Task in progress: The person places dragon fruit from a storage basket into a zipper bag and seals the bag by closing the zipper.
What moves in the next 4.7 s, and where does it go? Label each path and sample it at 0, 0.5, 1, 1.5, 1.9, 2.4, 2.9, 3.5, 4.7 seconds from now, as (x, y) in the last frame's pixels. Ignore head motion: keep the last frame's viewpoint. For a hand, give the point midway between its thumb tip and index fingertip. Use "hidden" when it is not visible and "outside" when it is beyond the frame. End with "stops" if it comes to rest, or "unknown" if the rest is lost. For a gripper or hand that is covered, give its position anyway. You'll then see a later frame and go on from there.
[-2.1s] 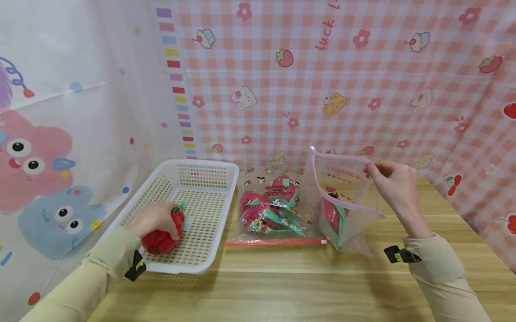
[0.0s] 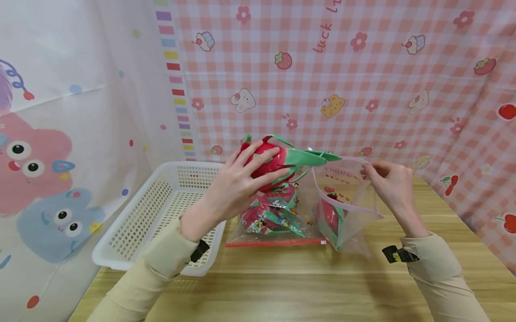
red and green dragon fruit: (272, 164) (304, 151) (319, 156) (334, 158) (329, 163) (318, 159) (337, 181) (343, 180) (348, 194)
translucent bag with pink zipper: (343, 199) (343, 203) (343, 206) (344, 211) (344, 211) (344, 208) (355, 216) stops
left hand: (274, 178) (307, 171) (318, 178) (331, 183) (324, 187) (317, 182) (333, 201) (342, 197) (348, 207)

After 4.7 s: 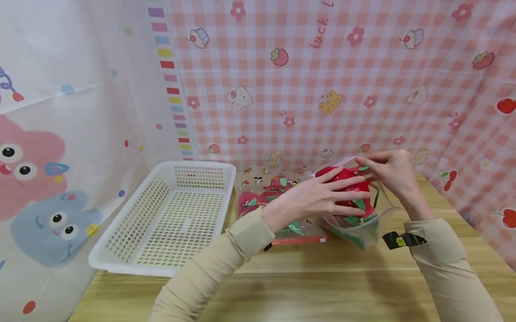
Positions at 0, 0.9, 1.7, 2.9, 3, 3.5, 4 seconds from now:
red and green dragon fruit: (347, 192) (351, 196) (330, 189) (325, 202) (326, 203) (324, 194) (331, 204)
translucent bag with pink zipper: (355, 210) (354, 202) (344, 202) (339, 214) (335, 215) (342, 197) (347, 203)
left hand: (346, 206) (335, 206) (308, 177) (299, 171) (300, 170) (290, 167) (301, 191)
right hand: (351, 160) (358, 158) (357, 159) (357, 211) (358, 231) (384, 182) (398, 193)

